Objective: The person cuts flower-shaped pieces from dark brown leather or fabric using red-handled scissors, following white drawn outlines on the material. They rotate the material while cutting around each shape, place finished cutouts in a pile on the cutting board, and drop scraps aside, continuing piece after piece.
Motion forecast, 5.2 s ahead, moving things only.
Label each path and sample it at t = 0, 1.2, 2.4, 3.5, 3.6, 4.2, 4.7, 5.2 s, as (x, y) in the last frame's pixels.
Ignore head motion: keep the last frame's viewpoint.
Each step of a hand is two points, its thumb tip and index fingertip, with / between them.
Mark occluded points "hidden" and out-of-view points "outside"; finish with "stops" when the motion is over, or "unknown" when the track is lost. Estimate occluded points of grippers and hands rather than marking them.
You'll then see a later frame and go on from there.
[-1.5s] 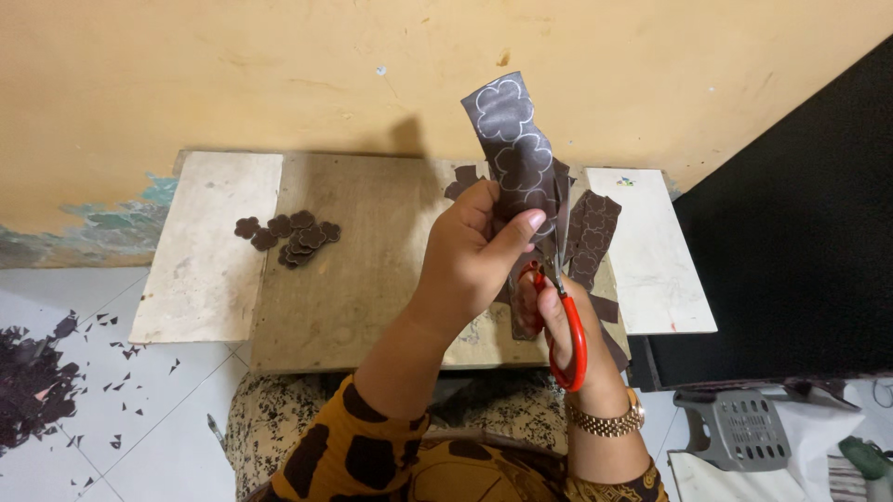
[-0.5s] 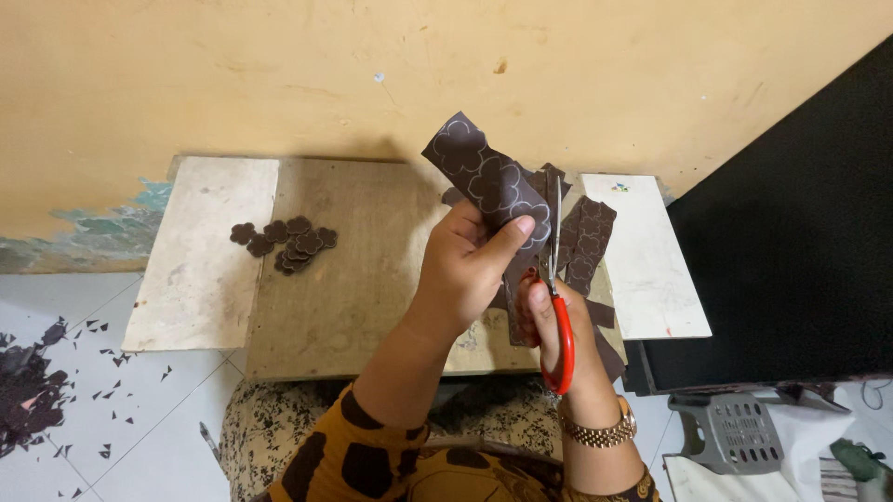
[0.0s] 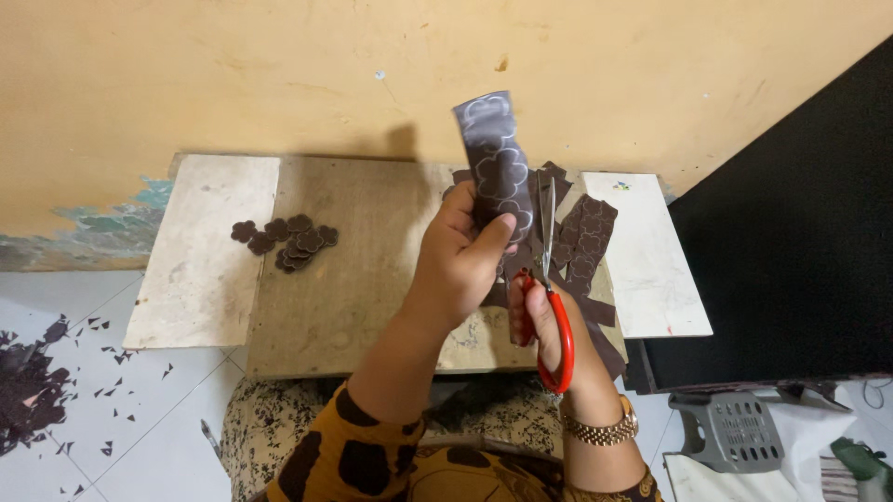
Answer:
brown leather strip with flower outlines: (497, 167) (532, 171) (545, 182) (551, 187) (550, 187) (534, 180) (535, 180) (549, 185)
left hand: (512, 217)/(515, 192) (518, 229)/(520, 176) (513, 220)/(505, 191) (516, 236)/(511, 235) (517, 235)/(512, 234) (517, 232)/(506, 237) (518, 229)/(508, 232) (511, 226)/(508, 231)
right hand: (537, 286)/(513, 311) (535, 305)/(514, 316) (526, 304)/(520, 326) (536, 310)/(514, 330) (537, 309)/(516, 331) (527, 296)/(517, 322) stops

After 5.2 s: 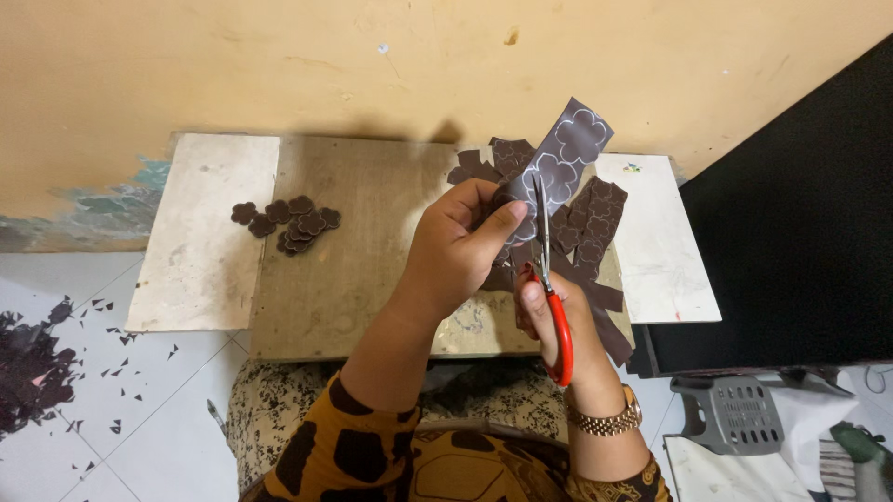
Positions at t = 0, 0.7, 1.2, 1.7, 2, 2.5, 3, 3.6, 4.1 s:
brown leather strip with flower outlines: (558, 167) (551, 180) (577, 174) (588, 187) (582, 188) (575, 192) (588, 228) (592, 239) (585, 253)
left hand: (517, 210)/(514, 215) (510, 211)/(505, 211) (526, 193)/(531, 205) (536, 204)/(542, 204) (532, 207)/(537, 208) (516, 194)/(528, 199) (529, 210)/(514, 236) (526, 213)/(517, 226) (523, 213)/(515, 225)

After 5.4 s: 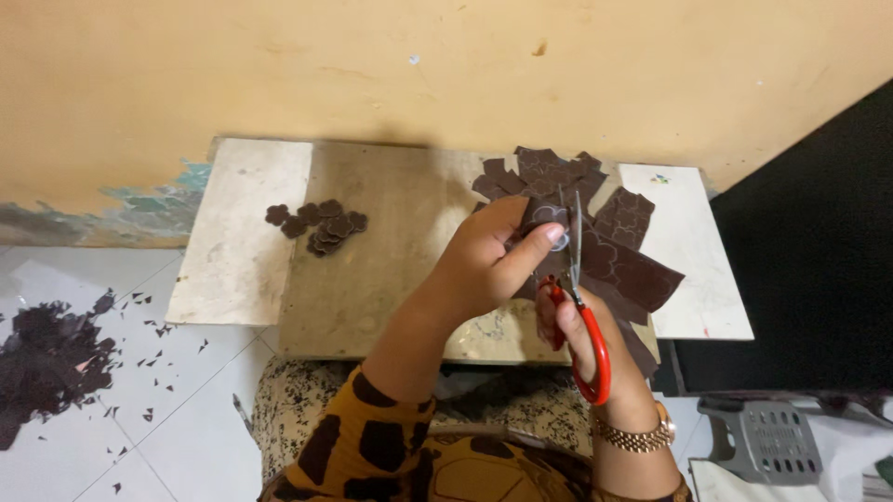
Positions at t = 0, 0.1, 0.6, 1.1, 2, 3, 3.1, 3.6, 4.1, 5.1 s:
brown leather strip with flower outlines: (624, 271) (623, 263) (613, 263) (624, 260) (628, 219) (629, 238) (630, 238) hidden hidden hidden
brown leather flower cutout: (548, 223) (545, 223) (542, 228) (545, 231) (556, 228) (552, 227) (550, 227) (551, 224) (553, 220) (534, 209)
left hand: (553, 232)/(545, 243) (550, 226)/(527, 236) (551, 232)/(553, 244) (558, 233)/(557, 252) (559, 226)/(561, 237) (559, 227)/(558, 244) (557, 229)/(557, 245) (561, 237)/(557, 231) (557, 234)/(563, 239) (533, 223)/(535, 226)
right hand: (566, 304)/(546, 322) (566, 300)/(545, 321) (564, 301)/(542, 328) (567, 305)/(531, 299) (565, 292)/(543, 301) (562, 296)/(551, 315) (563, 296)/(555, 317) (556, 296)/(547, 323) (570, 294)/(544, 311) (550, 293)/(541, 324)

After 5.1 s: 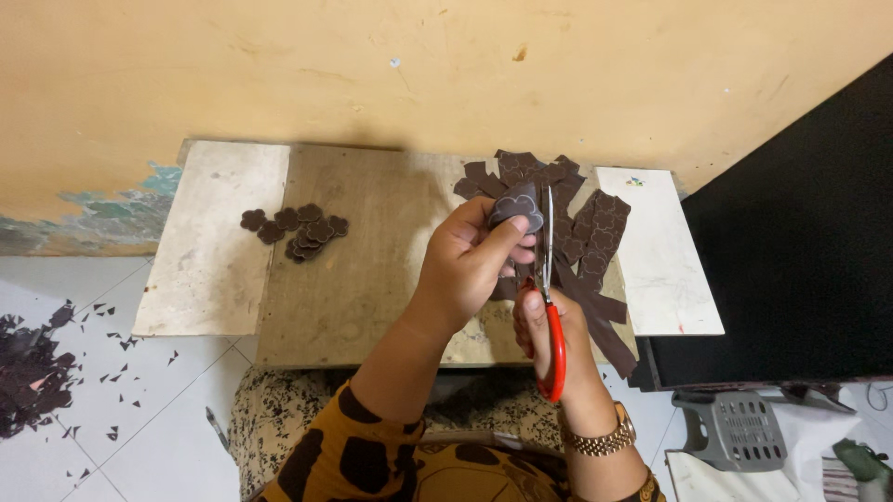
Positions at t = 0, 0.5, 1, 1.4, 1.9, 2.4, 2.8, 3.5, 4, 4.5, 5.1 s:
brown leather flower cutout: (516, 212) (513, 207) (515, 211) (506, 214) (522, 229) (528, 228) (532, 224) (519, 218) (516, 221) (508, 213) (514, 221)
left hand: (515, 226)/(518, 229) (515, 223)/(522, 225) (519, 230)/(521, 234) (505, 223)/(515, 222) (519, 239)/(525, 245) (525, 237)/(530, 246) (530, 235)/(538, 240) (519, 225)/(527, 226) (517, 226)/(522, 232) (507, 213)/(511, 218) (517, 226)/(518, 231)
right hand: (533, 295)/(525, 325) (527, 294)/(518, 322) (534, 295)/(519, 322) (527, 306)/(510, 317) (539, 306)/(509, 314) (540, 296)/(514, 314) (540, 288)/(522, 313) (531, 292)/(518, 317) stops

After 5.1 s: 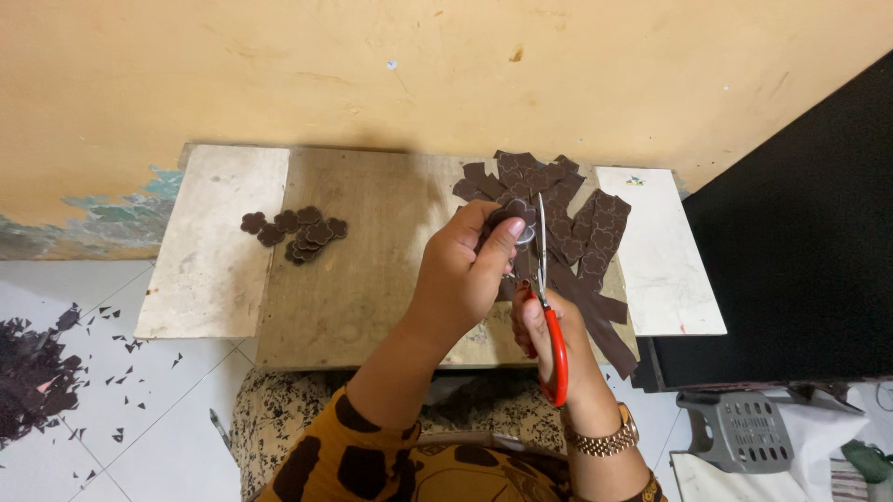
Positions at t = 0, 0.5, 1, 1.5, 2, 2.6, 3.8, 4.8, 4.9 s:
brown leather strip with flower outlines: hidden hidden hidden hidden hidden (489, 262) (489, 262) (461, 259) (461, 245)
brown leather flower cutout: (512, 222) (507, 223) (505, 230) (520, 229) (530, 232) (503, 214) (312, 226) stops
left hand: (515, 226)/(517, 232) (512, 226)/(512, 229) (516, 232)/(516, 236) (526, 235)/(523, 238) (528, 239)/(528, 240) (485, 228)/(504, 213) (450, 287)/(399, 248) (446, 259)/(437, 246) (441, 242)/(433, 226)
right hand: (528, 300)/(521, 323) (528, 311)/(524, 336) (530, 311)/(521, 332) (538, 308)/(512, 320) (537, 300)/(515, 312) (533, 295)/(524, 326) (531, 301)/(524, 326) (523, 291)/(517, 310) (523, 284)/(516, 302)

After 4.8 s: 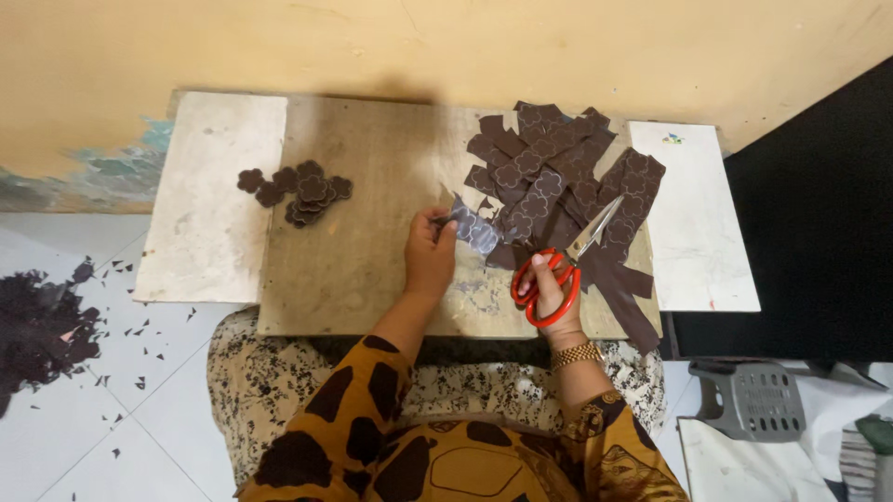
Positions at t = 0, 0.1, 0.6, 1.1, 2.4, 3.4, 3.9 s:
red-handled scissors: (565, 265) (567, 260) (683, 98) (672, 169) (555, 253) (560, 256) (561, 259)
brown leather strip with flower outlines: (473, 227) (473, 213) (536, 89) (532, 180) (525, 169) (501, 166) (508, 164)
left hand: (458, 220)/(449, 207) (454, 203)/(445, 186) (461, 62)/(494, 43) (536, 183)/(548, 180) (535, 163)/(537, 158) (525, 163)/(533, 154) (527, 160)/(534, 153)
right hand: (538, 256)/(531, 275) (539, 249)/(530, 267) (579, 110)/(610, 113) (574, 171)/(602, 174) (530, 259)/(510, 255) (549, 251)/(524, 268) (543, 253)/(529, 278)

